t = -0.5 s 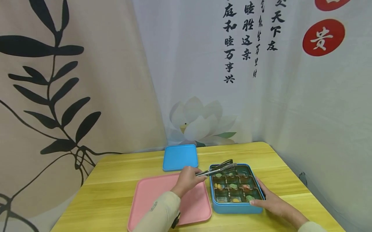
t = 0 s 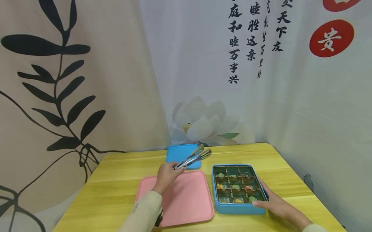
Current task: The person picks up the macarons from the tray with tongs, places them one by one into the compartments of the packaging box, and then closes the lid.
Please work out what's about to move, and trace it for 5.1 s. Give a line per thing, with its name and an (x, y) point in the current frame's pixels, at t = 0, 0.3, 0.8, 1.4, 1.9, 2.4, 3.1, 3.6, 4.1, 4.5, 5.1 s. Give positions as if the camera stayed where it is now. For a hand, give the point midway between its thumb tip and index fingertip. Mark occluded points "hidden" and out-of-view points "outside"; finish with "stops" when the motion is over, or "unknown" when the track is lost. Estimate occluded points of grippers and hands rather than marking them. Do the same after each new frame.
metal tongs: (190, 160) (162, 158) (120, 173) (116, 187) stops
blue square box lid: (183, 157) (183, 157) (183, 157) (183, 157) (183, 157) (183, 157) (183, 156) (183, 156) (184, 151) (185, 147) (199, 148)
left hand: (178, 168) (151, 166) (112, 183) (110, 194) (127, 169) (152, 161) (162, 164) (161, 164) unknown
right hand: (251, 187) (251, 188) (251, 187) (251, 188) (251, 187) (251, 187) (251, 187) (250, 187) (250, 169) (227, 151) (214, 146)

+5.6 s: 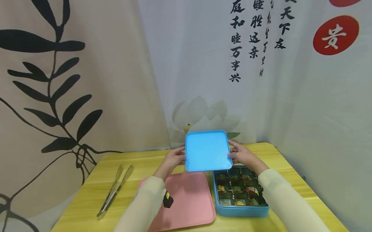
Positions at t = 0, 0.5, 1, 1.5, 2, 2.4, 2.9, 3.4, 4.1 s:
blue square box lid: (208, 151) (213, 146) (215, 140) (217, 143) (222, 154) (229, 161) (238, 177) (240, 185) (240, 185)
left hand: (181, 151) (188, 146) (190, 141) (191, 145) (196, 156) (201, 162) (211, 180) (214, 189) (214, 191)
right hand: (223, 147) (227, 140) (231, 136) (235, 143) (241, 153) (246, 161) (256, 181) (257, 189) (257, 189)

